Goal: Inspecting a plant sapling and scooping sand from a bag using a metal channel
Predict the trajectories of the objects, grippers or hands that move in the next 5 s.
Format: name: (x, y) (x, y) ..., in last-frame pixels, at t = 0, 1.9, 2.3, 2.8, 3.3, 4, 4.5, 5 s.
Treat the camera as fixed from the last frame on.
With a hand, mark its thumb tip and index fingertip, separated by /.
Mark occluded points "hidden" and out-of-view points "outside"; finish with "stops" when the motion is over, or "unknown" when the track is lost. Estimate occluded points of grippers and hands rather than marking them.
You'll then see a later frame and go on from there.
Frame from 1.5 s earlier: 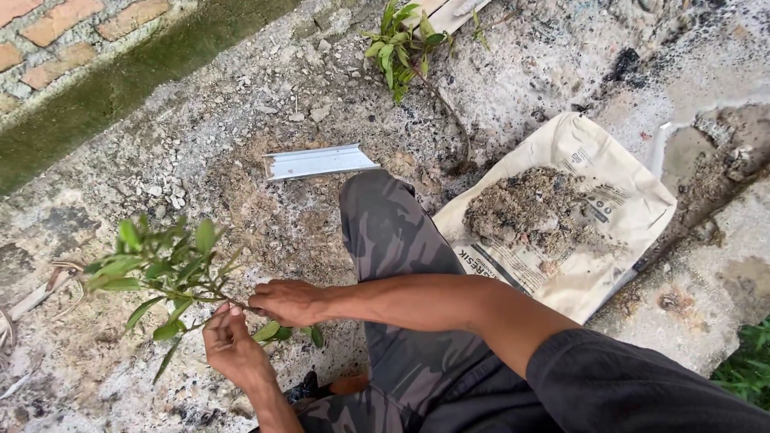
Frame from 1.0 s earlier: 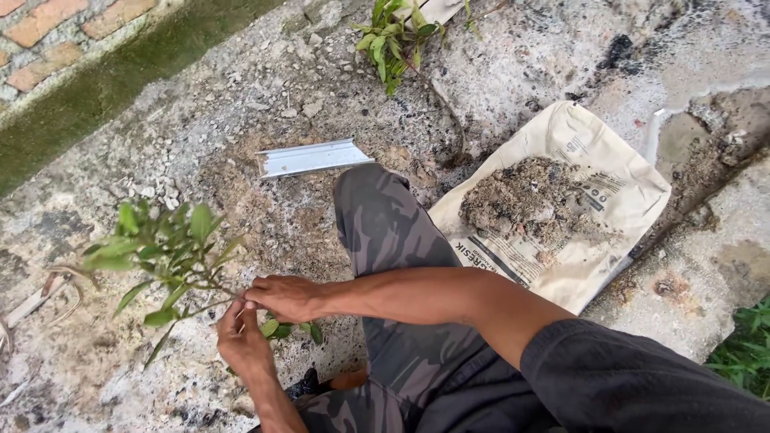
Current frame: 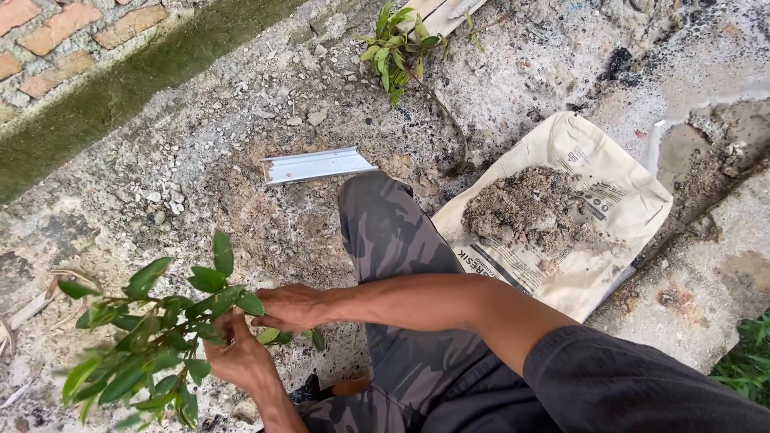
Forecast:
leafy green sapling with thin woody stem: (174, 327) outside (478, 6) (261, 196) (247, 188) (169, 236) (238, 228) (183, 220)
left hand: (236, 312)/(230, 315) (222, 322)/(213, 317) (233, 323)/(201, 323) (215, 331)/(219, 326) (262, 315)/(258, 303) (268, 314)/(260, 308) stops
right hand: (258, 323)/(239, 308) outside outside (255, 284)/(250, 280) (256, 292)/(255, 292) (252, 295)/(243, 289) stops

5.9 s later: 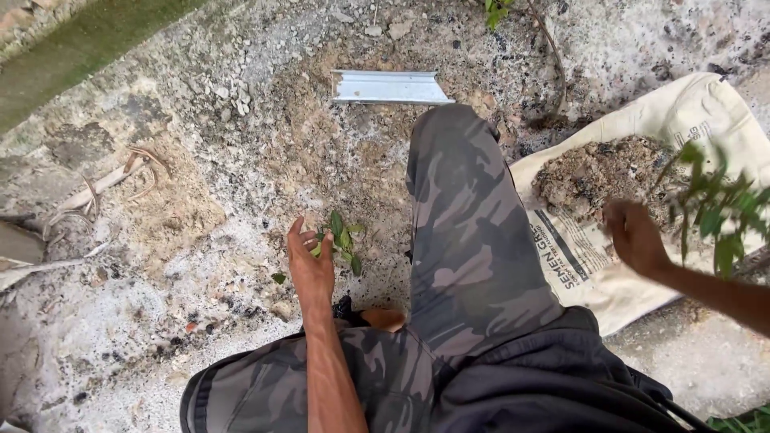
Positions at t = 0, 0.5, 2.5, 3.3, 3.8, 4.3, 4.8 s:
leafy green sapling with thin woody stem: (704, 207) (583, 292) (295, 165) (316, 126) (302, 134) (297, 151) (297, 152)
left hand: (328, 237)/(298, 220) (347, 244)/(331, 221) (263, 250)/(288, 262) (318, 232)/(311, 218) (321, 233)/(319, 229) (296, 229)/(287, 212) (298, 227)/(295, 219)
right hand: (612, 213)/(609, 232) (622, 377)/(618, 367) (317, 136)/(309, 133) (309, 206)/(302, 204) (306, 216)/(293, 212) (315, 221)/(308, 223) (315, 231)/(305, 222)

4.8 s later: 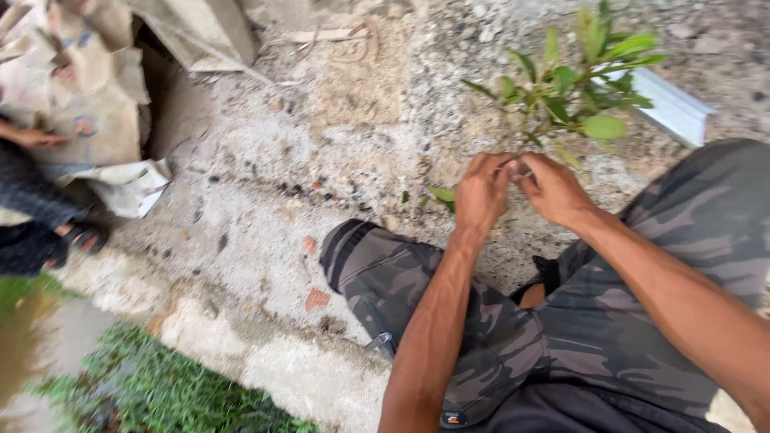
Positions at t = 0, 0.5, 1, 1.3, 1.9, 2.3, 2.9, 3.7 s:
leafy green sapling with thin woody stem: (571, 99) (543, 107) (543, 118) (538, 103) (518, 117) (501, 113) (478, 116) (490, 99)
left hand: (511, 166)/(515, 157) (517, 169)/(514, 163) (512, 163)/(514, 167) (509, 164)/(505, 159) (502, 171)/(498, 164) (509, 165)/(499, 176) (513, 164)/(504, 168) (509, 167)/(507, 153)
right hand: (518, 179)/(515, 166) (526, 163)/(524, 151) (525, 163)/(516, 162) (522, 160)/(513, 153) (529, 162)/(523, 155) (531, 155)/(529, 156) (538, 154)/(524, 147) (524, 184)/(512, 169)

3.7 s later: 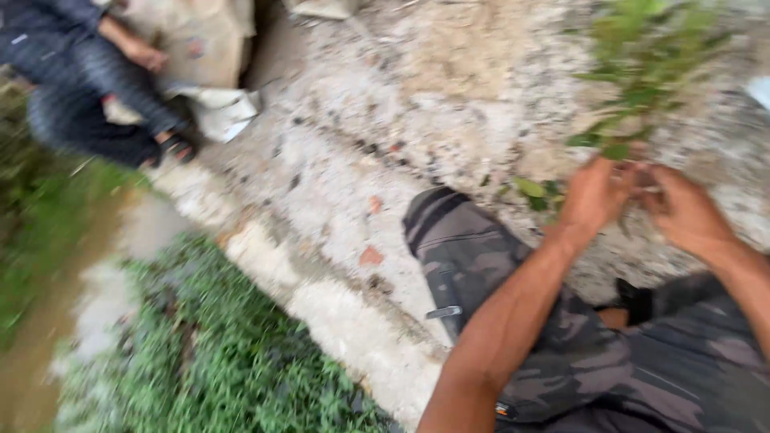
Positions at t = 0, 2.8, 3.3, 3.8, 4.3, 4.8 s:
leafy green sapling with thin woody stem: (638, 90) (632, 113) (621, 105) (620, 106) (656, 112) (679, 108)
left hand: (637, 171)/(638, 156) (650, 174)/(639, 152) (648, 175)/(633, 186) (645, 175)/(642, 154) (655, 178)/(646, 167) (658, 176)/(650, 160)

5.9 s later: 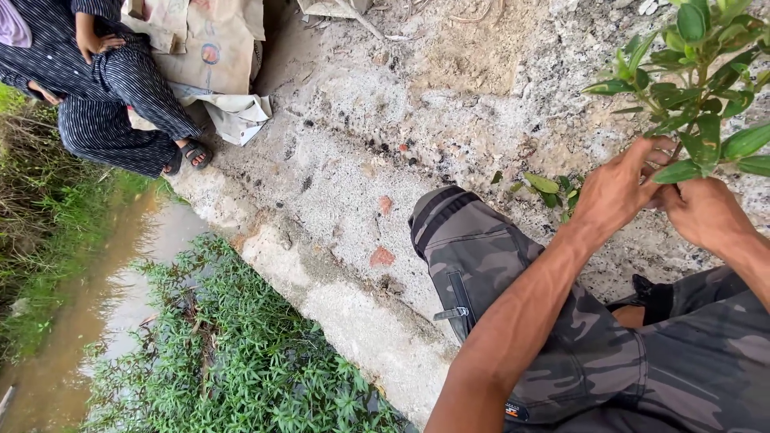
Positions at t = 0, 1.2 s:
leafy green sapling with thin woody stem: (698, 102) (724, 139)
left hand: (665, 176)/(662, 146) (669, 180)/(666, 175)
right hand: (665, 186)/(669, 205) (665, 215)/(661, 217)

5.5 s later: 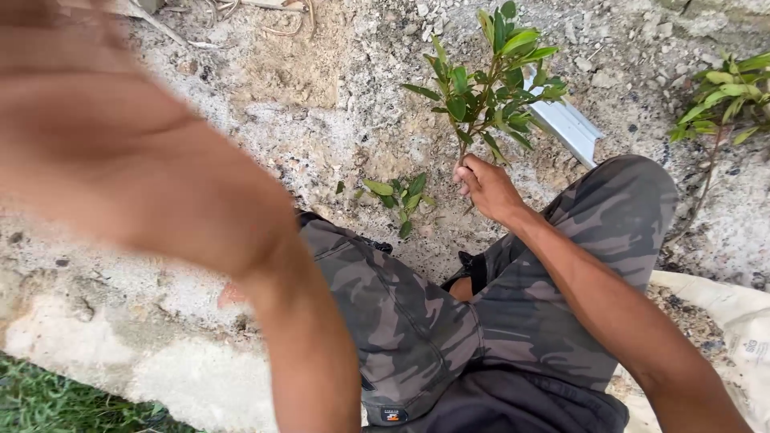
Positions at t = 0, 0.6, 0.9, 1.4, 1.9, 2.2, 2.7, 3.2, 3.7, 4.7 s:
leafy green sapling with thin woody stem: (484, 99) (479, 97) (453, 86) (472, 99) (485, 123) (442, 118) (500, 92) (478, 97) (506, 91) (575, 87)
left hand: (114, 82)/(13, 16) (433, 149)/(443, 149) (440, 149)/(441, 146) (427, 154)/(403, 123) (439, 155)/(437, 139) (446, 156)/(452, 150) (459, 149)/(453, 131) (456, 153)/(460, 141) (452, 150)/(430, 112) (440, 140)/(431, 118)
right hand: (461, 174)/(455, 177) (464, 168)/(459, 175) (467, 171)/(459, 177) (470, 164)/(466, 166) (476, 167)/(475, 161) (475, 167)/(470, 160) (465, 166)/(470, 162) (459, 178)/(465, 173) (465, 168)/(474, 165) (509, 141)/(507, 139)

